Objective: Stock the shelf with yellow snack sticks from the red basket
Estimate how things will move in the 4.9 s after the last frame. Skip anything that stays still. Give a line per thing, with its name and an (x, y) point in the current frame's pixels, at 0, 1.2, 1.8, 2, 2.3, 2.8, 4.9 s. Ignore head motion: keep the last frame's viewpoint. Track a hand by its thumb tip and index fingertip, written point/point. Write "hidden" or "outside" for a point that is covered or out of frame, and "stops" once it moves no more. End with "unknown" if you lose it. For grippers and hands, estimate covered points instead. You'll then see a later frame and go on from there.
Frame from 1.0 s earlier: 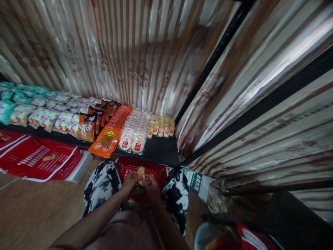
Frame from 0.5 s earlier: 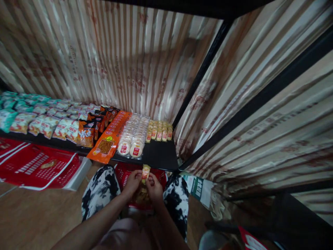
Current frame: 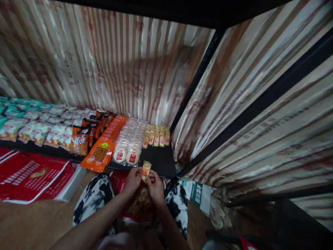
yellow snack stick packet: (146, 171) (153, 151) (152, 145) (152, 144) stops
left hand: (141, 174)/(144, 170) (151, 158)/(150, 152) (152, 151)/(151, 146) stops
right hand: (147, 176)/(147, 172) (153, 158)/(154, 154) (153, 152)/(155, 147) (153, 151)/(154, 145) stops

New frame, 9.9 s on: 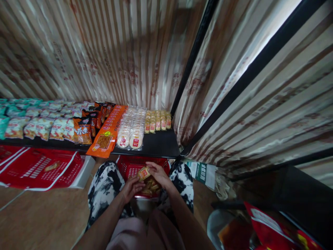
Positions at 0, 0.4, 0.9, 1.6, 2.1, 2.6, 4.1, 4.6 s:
yellow snack stick packet: (144, 174) (144, 175) (148, 167) (152, 160) (152, 157) (154, 153) (157, 137) (160, 132)
left hand: (140, 177)/(141, 176) (139, 173)/(140, 172) (146, 162)/(144, 164) (150, 162)/(150, 161) (147, 160)/(149, 157) (149, 154)/(150, 151) (157, 144)/(157, 140) (159, 138)/(160, 135)
right hand: (147, 169)/(145, 164) (146, 178)/(144, 174) (150, 172)/(147, 169) (153, 165)/(152, 163) (153, 161)/(151, 161) (154, 156)/(153, 157) (159, 144)/(159, 138) (161, 139)/(162, 133)

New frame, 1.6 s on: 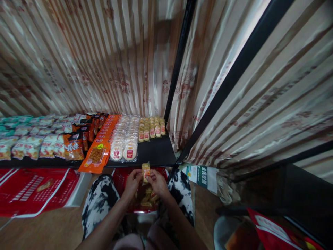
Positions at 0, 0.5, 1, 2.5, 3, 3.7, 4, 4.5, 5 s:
yellow snack stick packet: (146, 172) (146, 169) (147, 164) (151, 147) (153, 141) (153, 137) stops
left hand: (143, 175)/(143, 173) (141, 172)/(143, 170) (142, 166)/(144, 163) (150, 153)/(151, 149) (153, 147)/(154, 144) (153, 142)/(153, 139) (153, 143)/(154, 140) (153, 144)/(155, 139) (151, 147)/(154, 145)
right hand: (148, 177)/(147, 175) (147, 173)/(146, 172) (148, 167)/(147, 168) (153, 153)/(153, 147) (155, 148)/(156, 141) (153, 144)/(156, 137) (154, 144)/(155, 137) (154, 145)/(153, 139) (153, 147)/(151, 142)

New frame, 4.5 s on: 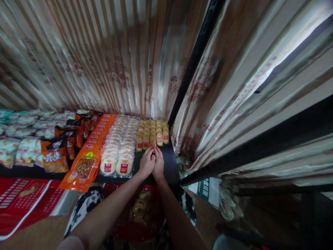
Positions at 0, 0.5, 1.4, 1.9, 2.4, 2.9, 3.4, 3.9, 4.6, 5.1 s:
left hand: (153, 156)/(155, 149) (151, 161)/(154, 158) unknown
right hand: (154, 156)/(153, 148) (153, 160)/(151, 153) (131, 243)/(129, 241) (132, 244)/(131, 240) (134, 236)/(132, 238) (128, 211)/(130, 208) unknown

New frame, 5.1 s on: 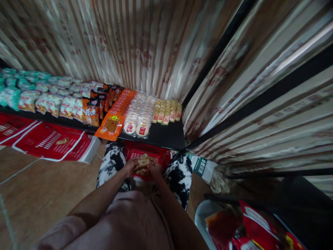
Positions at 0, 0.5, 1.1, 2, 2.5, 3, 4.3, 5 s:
yellow snack stick packet: (143, 162) (144, 160) (150, 155) (157, 151) (161, 146) (163, 143) (174, 135) (175, 131)
left hand: (140, 165)/(140, 159) (141, 159)/(142, 155) (147, 150)/(149, 151) (153, 151)/(152, 150) (160, 153)/(159, 149) (163, 149)/(160, 147) (169, 143)/(171, 137) (172, 139)/(173, 134)
right hand: (149, 162)/(147, 158) (151, 165)/(145, 156) (152, 159)/(151, 154) (161, 150)/(161, 146) (164, 144)/(166, 139) (162, 146)/(163, 141) (175, 140)/(178, 134) (176, 138)/(176, 133)

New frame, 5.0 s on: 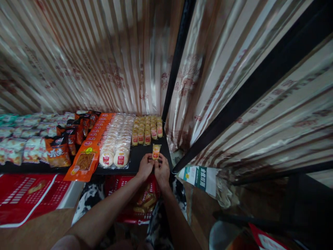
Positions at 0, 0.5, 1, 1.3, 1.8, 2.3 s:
yellow snack stick packet: (156, 152) (158, 145) (156, 140) stops
left hand: (155, 162)/(155, 156) (156, 153)/(157, 148) (155, 147)/(156, 143) (154, 147)/(153, 141) (153, 148)/(154, 143) (153, 149)/(156, 148)
right hand: (158, 161)/(158, 154) (159, 155)/(160, 147) unknown

